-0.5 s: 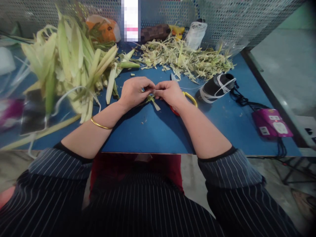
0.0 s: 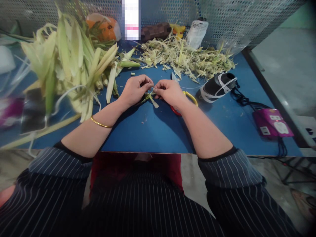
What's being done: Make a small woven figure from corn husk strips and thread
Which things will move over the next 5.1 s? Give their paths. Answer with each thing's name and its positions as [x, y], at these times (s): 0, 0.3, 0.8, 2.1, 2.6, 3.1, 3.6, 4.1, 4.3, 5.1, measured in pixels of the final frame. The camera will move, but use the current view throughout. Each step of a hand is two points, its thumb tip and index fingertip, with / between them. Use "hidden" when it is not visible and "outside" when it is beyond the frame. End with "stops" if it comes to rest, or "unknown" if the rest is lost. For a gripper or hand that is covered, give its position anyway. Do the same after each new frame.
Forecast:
small woven corn husk figure: [149, 97] [146, 94] [147, 97] [159, 78] [153, 79] [152, 84] [145, 83] [139, 78] [139, 79] [135, 72]
scissors with red and yellow handles: [180, 97] [180, 97] [180, 97] [180, 97] [180, 97] [180, 97] [180, 97] [179, 96] [176, 88] [162, 89]
left hand: [151, 85]/[152, 87] [143, 80]/[141, 82] [146, 80]/[144, 84] [126, 60]/[135, 71] [158, 86]/[158, 82] [157, 82]/[152, 90] [150, 82]/[147, 86] [142, 75]/[141, 79] [141, 75]/[138, 80] [137, 69]/[135, 75]
right hand: [154, 90]/[154, 92] [160, 101]/[159, 100] [149, 89]/[154, 90] [163, 69]/[163, 73] [158, 68]/[160, 74] [161, 73]/[162, 75] [170, 84]/[170, 81] [180, 103]/[185, 93] [181, 96]/[187, 85] [156, 97]/[161, 97]

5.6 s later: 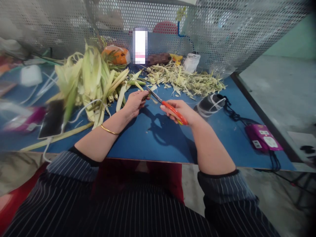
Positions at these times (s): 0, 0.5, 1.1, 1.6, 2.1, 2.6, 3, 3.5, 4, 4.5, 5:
small woven corn husk figure: [148, 95] [149, 92] [145, 83] [142, 80] [141, 81] [142, 84] [143, 84] [144, 85] [146, 85] stops
scissors with red and yellow handles: [165, 105] [170, 98] [174, 92] [165, 100] [162, 102] [161, 103] [161, 103] [161, 104] [166, 99] [169, 98] [168, 97]
left hand: [149, 93]/[147, 96] [149, 89]/[148, 93] [150, 86]/[146, 84] [144, 82]/[139, 78] [141, 82]/[137, 80] [143, 83]/[141, 84] [143, 84]/[142, 84] [143, 84]/[141, 84] [143, 84]/[141, 84] [147, 84]/[144, 83] [148, 86]/[147, 85]
right hand: [158, 107]/[163, 111] [160, 99]/[165, 103] [165, 95]/[166, 98] [161, 101]/[160, 106] [155, 105]/[157, 107] [152, 109]/[158, 105] [151, 109]/[156, 106] [151, 109]/[155, 109] [155, 102]/[159, 103] [158, 103]/[161, 98] [157, 104]/[163, 97]

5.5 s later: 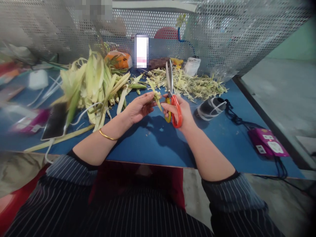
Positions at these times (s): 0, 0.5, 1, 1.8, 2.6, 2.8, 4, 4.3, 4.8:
small woven corn husk figure: [157, 97] [159, 99] [162, 105] [162, 105] [164, 103] [163, 104] [150, 94] stops
scissors with red and yellow handles: [172, 97] [172, 97] [169, 99] [170, 98] [176, 97] [176, 99] [164, 106] [164, 106] [171, 100]
left hand: [155, 93]/[155, 95] [157, 94]/[157, 98] [161, 99]/[160, 104] [165, 103]/[158, 109] [162, 102]/[160, 103] [162, 104]/[162, 103] [149, 92]/[150, 93] [149, 92]/[151, 93] [149, 91]/[147, 93]
right hand: [160, 103]/[165, 97] [159, 105]/[165, 98] [159, 106]/[167, 97] [159, 105]/[165, 97] [163, 99]/[171, 97] [161, 101]/[170, 99] [155, 109]/[159, 112] [155, 110]/[160, 112] [159, 103]/[164, 105]

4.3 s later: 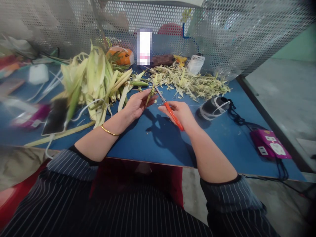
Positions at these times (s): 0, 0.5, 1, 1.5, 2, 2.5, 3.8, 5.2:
small woven corn husk figure: [152, 92] [152, 90] [162, 92] [161, 97] [153, 90] [147, 85] [148, 88] [149, 89]
scissors with red and yellow handles: [166, 104] [174, 98] [175, 95] [176, 95] [183, 93] [168, 105] [168, 107] [172, 104]
left hand: [151, 90]/[153, 91] [151, 88]/[149, 90] [160, 95]/[159, 93] [164, 100]/[163, 97] [157, 93]/[155, 89] [148, 88]/[149, 86] [146, 94]/[151, 90] [154, 92]/[151, 86]
right hand: [157, 108]/[161, 110] [161, 101]/[166, 103] [165, 96]/[166, 96] [165, 101]/[168, 93] [172, 92]/[173, 94] [158, 106]/[164, 111] [157, 107]/[164, 115] [165, 106]/[174, 105]

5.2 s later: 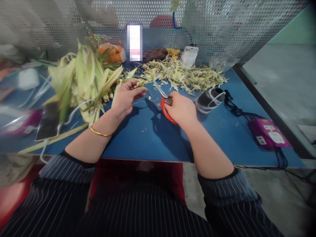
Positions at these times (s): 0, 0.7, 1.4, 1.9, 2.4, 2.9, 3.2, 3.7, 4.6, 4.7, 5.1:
small woven corn husk figure: [140, 86] [152, 89] [156, 94] [155, 93] [153, 96] [149, 91] [151, 91] [152, 91] hidden hidden hidden
scissors with red and yellow handles: [165, 99] [158, 115] [158, 115] [158, 115] [158, 115] [158, 115] [158, 115] [158, 115] [158, 115] [158, 113] [150, 101]
left hand: [145, 88]/[142, 83] [153, 91]/[152, 91] [155, 94]/[153, 94] [153, 92]/[152, 93] [156, 97]/[154, 98] [152, 91]/[150, 93] [157, 96]/[152, 99] [156, 95]/[150, 100] [137, 89]/[137, 89] [138, 91]/[137, 90] [112, 72]/[113, 72]
right hand: [158, 102]/[168, 100] [160, 94]/[160, 92] [160, 97]/[161, 100] [153, 102]/[156, 107] [153, 105]/[155, 111] [150, 103]/[152, 107] [152, 106]/[154, 108] [156, 105]/[155, 106] [166, 97]/[173, 92] [163, 110]/[168, 104] [160, 111]/[156, 100]

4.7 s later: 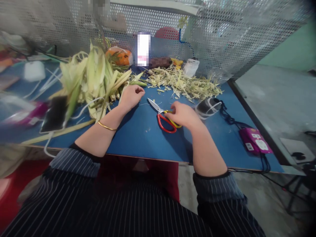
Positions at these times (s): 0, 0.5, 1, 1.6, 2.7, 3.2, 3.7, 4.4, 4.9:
scissors with red and yellow handles: [164, 115] [158, 103] [176, 99] [171, 100] hidden [175, 99] stops
wide pale corn husk piece: [122, 98] [122, 98] [122, 98] [131, 91] [190, 86] stops
left hand: [145, 94]/[145, 93] [124, 74]/[125, 74] [124, 79]/[124, 81] [130, 93]/[131, 95] [114, 77]/[117, 78] [146, 94]/[150, 95] [147, 84]/[148, 83] [158, 95]/[153, 98] [161, 99]/[156, 102]
right hand: [166, 113]/[171, 108] [164, 113]/[160, 103] [174, 102]/[172, 95] [171, 101]/[172, 96] [172, 88]/[164, 93] [159, 98]/[163, 84] [159, 98]/[159, 100] [154, 102]/[157, 106] [158, 105]/[160, 107]

